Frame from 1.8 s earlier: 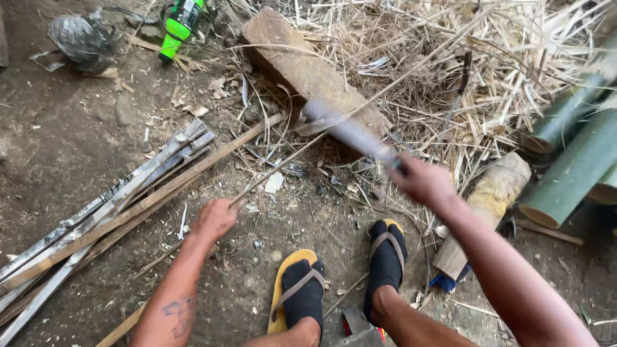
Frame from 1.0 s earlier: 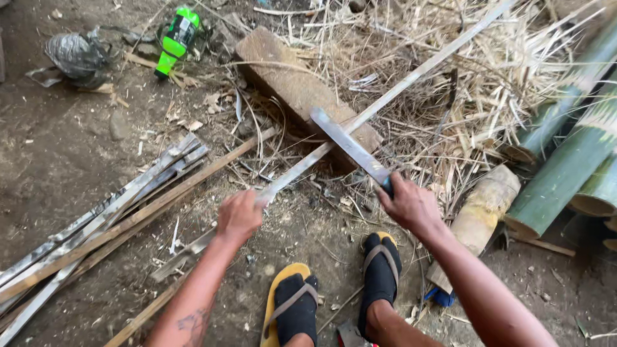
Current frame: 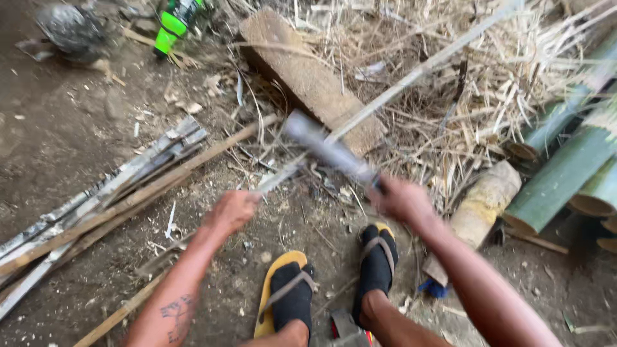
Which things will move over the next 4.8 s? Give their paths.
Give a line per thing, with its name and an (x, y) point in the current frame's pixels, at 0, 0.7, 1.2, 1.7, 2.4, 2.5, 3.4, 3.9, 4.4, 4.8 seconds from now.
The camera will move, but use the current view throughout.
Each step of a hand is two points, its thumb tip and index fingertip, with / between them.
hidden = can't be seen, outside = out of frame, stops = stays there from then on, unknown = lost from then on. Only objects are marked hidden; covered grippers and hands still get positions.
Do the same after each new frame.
machete with blue handle: (339, 157) (327, 168) (311, 189) (367, 127) (335, 167) (372, 134) (326, 174) (335, 164) (322, 179) (325, 182)
long thin bamboo strip: (323, 147) (317, 149) (311, 156) (303, 151) (282, 178) (279, 180) (270, 186) (239, 190) (260, 188) (266, 191)
left hand: (255, 197)/(252, 211) (265, 183)/(260, 192) (250, 198)/(246, 203) (231, 204)/(227, 211) (289, 173)/(289, 174) (265, 186)/(266, 189) (275, 182)/(274, 195) (215, 204)/(209, 217) (268, 183)/(263, 190) (274, 184)/(265, 191)
right hand: (370, 187)/(383, 180) (358, 202)/(366, 196) (352, 208)/(364, 199) (383, 178)/(397, 173) (379, 189)/(390, 184) (384, 181)/(397, 180) (357, 208)/(369, 203) (377, 190)/(390, 187) (362, 202)/(373, 194) (359, 203)/(373, 198)

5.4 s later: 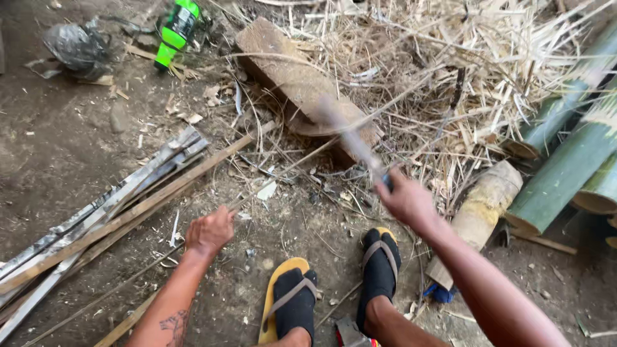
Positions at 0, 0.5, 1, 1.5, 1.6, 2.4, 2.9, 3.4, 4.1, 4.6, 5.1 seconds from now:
machete with blue handle: (357, 147) (351, 157) (367, 142) (326, 173) (341, 170) (329, 170) (332, 156) (390, 126) (358, 148) (433, 127) (385, 160)
long thin bamboo strip: (236, 204) (230, 208) (247, 198) (249, 200) (246, 201) (249, 204) (253, 195) (240, 205) (225, 220) (218, 222) (214, 223)
left hand: (227, 213)/(220, 218) (218, 218)/(210, 227) (264, 188)/(256, 190) (267, 186)/(264, 189) (256, 190)/(252, 196) (262, 199)/(260, 210) (271, 191)/(262, 206) (250, 205)/(239, 207) (248, 206)/(242, 210) (239, 212)/(233, 203) (293, 94)/(286, 72)
right hand: (373, 183)/(385, 179) (383, 184)/(398, 178) (382, 187)/(397, 187) (357, 212)/(375, 202) (372, 197)/(390, 190) (365, 207)/(379, 200) (354, 213)/(371, 207) (404, 165)/(425, 165) (381, 182)/(395, 183) (430, 159)/(444, 172) (385, 203)/(393, 213)

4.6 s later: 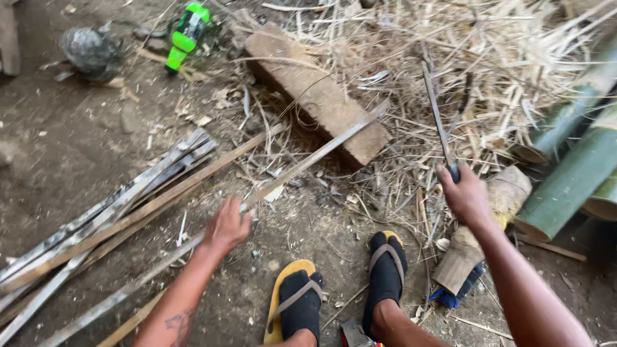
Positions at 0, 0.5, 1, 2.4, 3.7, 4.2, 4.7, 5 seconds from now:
machete with blue handle: (441, 130) (391, 163) (418, 148) (368, 167) (332, 189) (323, 189) (308, 196) (312, 195)
long thin bamboo strip: (224, 222) (221, 223) (235, 197) (250, 191) (275, 194) (273, 192) (262, 196) (262, 196)
left hand: (245, 212)/(239, 203) (302, 96)/(294, 74) (234, 209)/(230, 203) (294, 195)/(281, 178) (276, 198)/(270, 201) (264, 202)/(260, 209) (263, 197)/(259, 201) (264, 195)/(259, 194)
right hand: (437, 162)/(451, 175) (391, 206)/(398, 216) (401, 207)/(402, 207) (378, 217)/(398, 209) (372, 213)/(388, 208) (368, 214)/(377, 205) (350, 224)/(364, 211) (349, 221)/(362, 206)

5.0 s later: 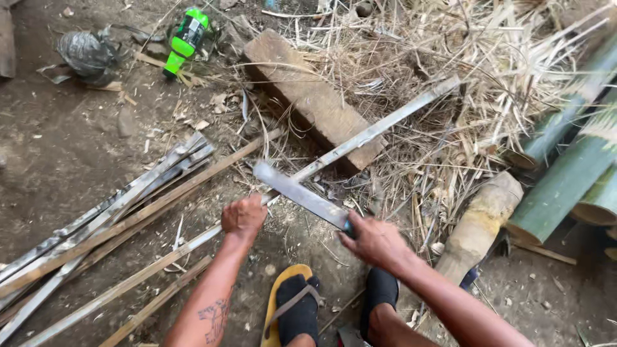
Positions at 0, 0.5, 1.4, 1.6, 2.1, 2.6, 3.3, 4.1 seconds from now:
machete with blue handle: (308, 200) (355, 153) (387, 132) (382, 147) (358, 156) (336, 182) (389, 159) (386, 151)
long thin bamboo strip: (258, 202) (255, 195) (239, 204) (250, 210) (243, 207) (243, 212) (265, 183) (283, 185)
left hand: (260, 201)/(255, 200) (247, 204)/(243, 208) (229, 222)/(229, 223) (249, 217)/(241, 210) (252, 207)/(248, 203) (237, 219)/(235, 219) (282, 178)/(277, 165) (283, 185)/(281, 191)
right hand: (345, 225)/(358, 210) (375, 194)/(391, 191) (393, 186)/(408, 185) (391, 186)/(401, 187) (377, 198)/(390, 195) (374, 213)/(385, 194) (391, 206)/(406, 205) (389, 206)/(406, 191)

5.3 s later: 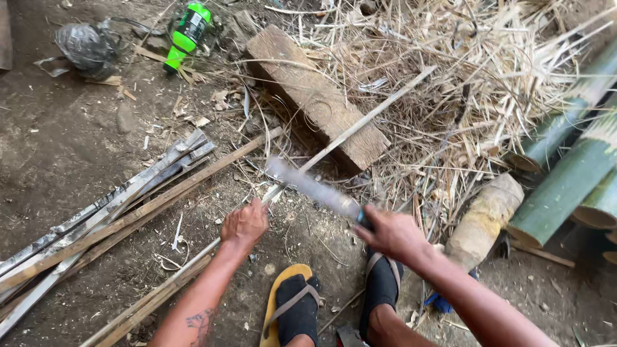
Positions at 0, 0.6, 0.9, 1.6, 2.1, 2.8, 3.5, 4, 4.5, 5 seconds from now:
machete with blue handle: (321, 194) (399, 133) (342, 181) (333, 197) (331, 196) (311, 188) (378, 128) (402, 120) (400, 121) (327, 172)
long thin bamboo strip: (262, 203) (226, 217) (221, 215) (234, 226) (229, 225) (266, 195) (225, 211) (204, 226) (230, 204) (281, 187)
left hand: (259, 207)/(253, 213) (209, 229)/(204, 233) (212, 220)/(210, 223) (236, 223)/(233, 223) (236, 226)/(234, 216) (269, 197)/(269, 203) (210, 227)/(208, 228) (189, 235)/(187, 239) (222, 214)/(216, 217) (276, 196)/(275, 199)
right hand: (367, 214)/(382, 207) (405, 176)/(420, 178) (382, 207)/(395, 195) (359, 233)/(373, 215) (357, 244)/(370, 213) (347, 217)/(360, 211) (388, 174)/(406, 175) (416, 162)/(427, 168) (413, 160)/(428, 166) (351, 219)/(367, 212)

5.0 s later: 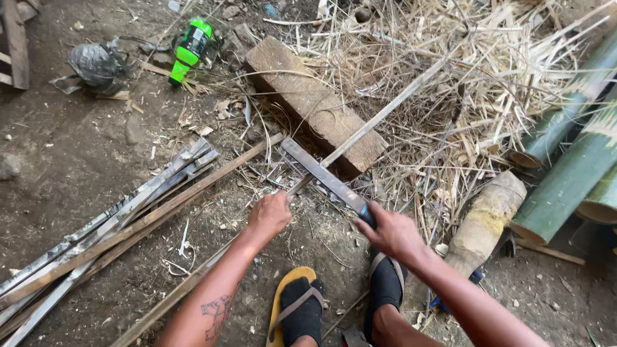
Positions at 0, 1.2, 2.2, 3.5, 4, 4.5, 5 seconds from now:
machete with blue handle: (330, 180) (338, 165) (331, 171) (335, 162) (338, 152) (383, 123) (330, 170)
long thin bamboo strip: (286, 196) (271, 204) (282, 203) (274, 194) (261, 202) (224, 220) (243, 208)
left hand: (281, 204)/(281, 207) (285, 207)/(277, 216) (284, 213)/(275, 223) (267, 198)/(269, 202) (260, 201)/(259, 211) (222, 225)/(216, 226) (281, 185)/(280, 193)
right hand: (354, 227)/(370, 220) (355, 216)/(375, 211) (349, 217)/(368, 202) (361, 203)/(377, 202) (365, 194)/(383, 191) (396, 162)/(413, 163) (361, 206)/(375, 197)

